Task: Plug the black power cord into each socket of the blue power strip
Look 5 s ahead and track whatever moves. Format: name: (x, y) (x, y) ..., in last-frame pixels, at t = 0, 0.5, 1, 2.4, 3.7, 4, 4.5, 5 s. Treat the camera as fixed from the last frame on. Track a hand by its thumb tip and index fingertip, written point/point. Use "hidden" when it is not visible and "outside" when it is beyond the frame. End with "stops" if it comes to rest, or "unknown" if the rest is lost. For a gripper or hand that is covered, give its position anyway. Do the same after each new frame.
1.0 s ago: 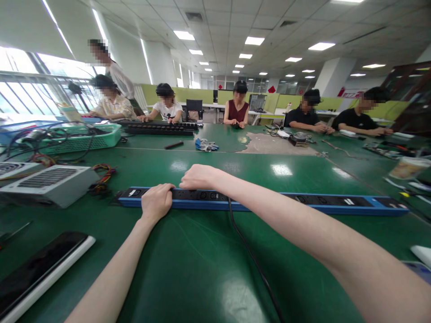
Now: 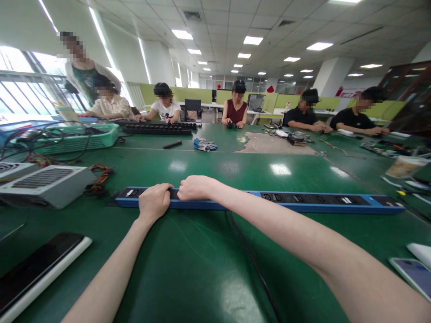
black power cord: (242, 239) (242, 239) (242, 238) (245, 248) (251, 248) (241, 251) (231, 258) (234, 260)
left hand: (167, 191)/(173, 188) (167, 191)/(172, 188) (167, 191)/(173, 187) (212, 199)/(219, 191) (212, 199)/(219, 193) (212, 199)/(219, 193) (214, 201)/(221, 191) (215, 202)/(223, 191)
right hand: (185, 194)/(187, 195) (182, 195)/(187, 197) (185, 191)/(187, 192) (226, 186)/(229, 187) (230, 186)/(232, 188) (226, 188)/(228, 188) (224, 192)/(225, 188) (224, 193)/(224, 188)

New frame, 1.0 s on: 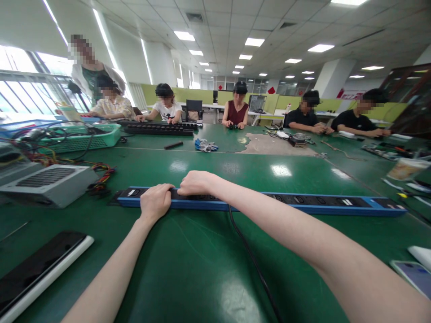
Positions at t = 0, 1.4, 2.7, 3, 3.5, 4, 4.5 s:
black power cord: (243, 239) (246, 249) (252, 249) (242, 251) (232, 258) (235, 260) (235, 260)
left hand: (169, 191)/(174, 188) (213, 199)/(220, 192) (213, 200)/(221, 193) (213, 200)/(221, 193) (215, 202)/(222, 191) (217, 202)/(224, 192) unknown
right hand: (187, 191)/(188, 193) (227, 187)/(230, 188) (231, 186)/(233, 188) (227, 188)/(229, 189) (225, 193)/(226, 188) stops

